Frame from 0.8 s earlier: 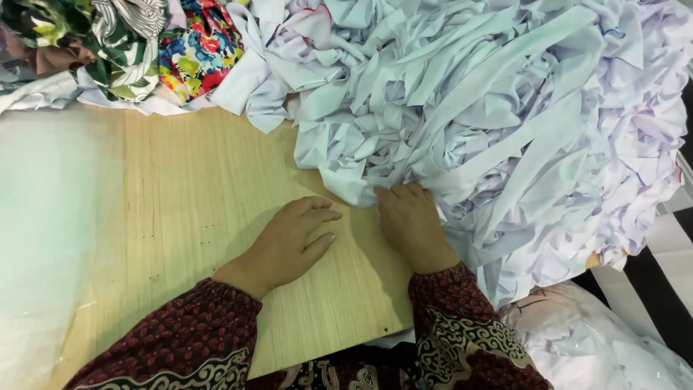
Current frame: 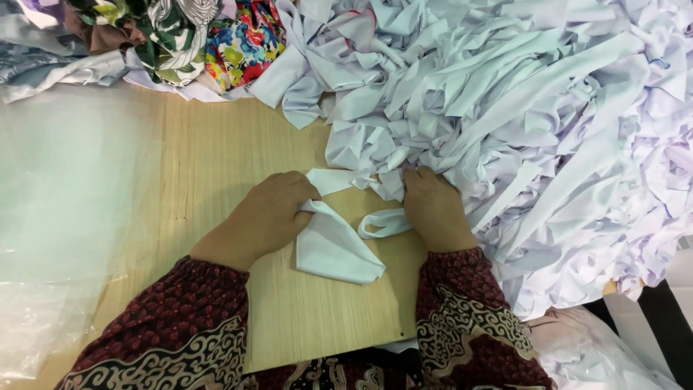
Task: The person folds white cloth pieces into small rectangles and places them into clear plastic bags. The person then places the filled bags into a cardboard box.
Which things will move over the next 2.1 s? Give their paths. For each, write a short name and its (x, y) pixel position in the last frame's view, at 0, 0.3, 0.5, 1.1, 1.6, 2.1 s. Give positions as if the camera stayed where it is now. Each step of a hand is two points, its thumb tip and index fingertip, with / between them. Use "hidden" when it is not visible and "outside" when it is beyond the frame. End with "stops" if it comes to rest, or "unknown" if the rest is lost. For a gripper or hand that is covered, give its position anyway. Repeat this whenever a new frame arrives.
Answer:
white cloth strip: (338, 241) (341, 227) (324, 228) (322, 196) (296, 174) (289, 212)
left hand: (309, 207)/(319, 199) (319, 200)/(325, 190) (314, 197)/(318, 188) (281, 171)/(289, 159) (260, 150)/(266, 148) (230, 161)/(239, 151)
right hand: (412, 186)/(410, 184) (382, 207)/(380, 208) (345, 248)/(338, 248) (389, 159)/(384, 141) (318, 188)/(312, 184) (333, 208)/(322, 197)

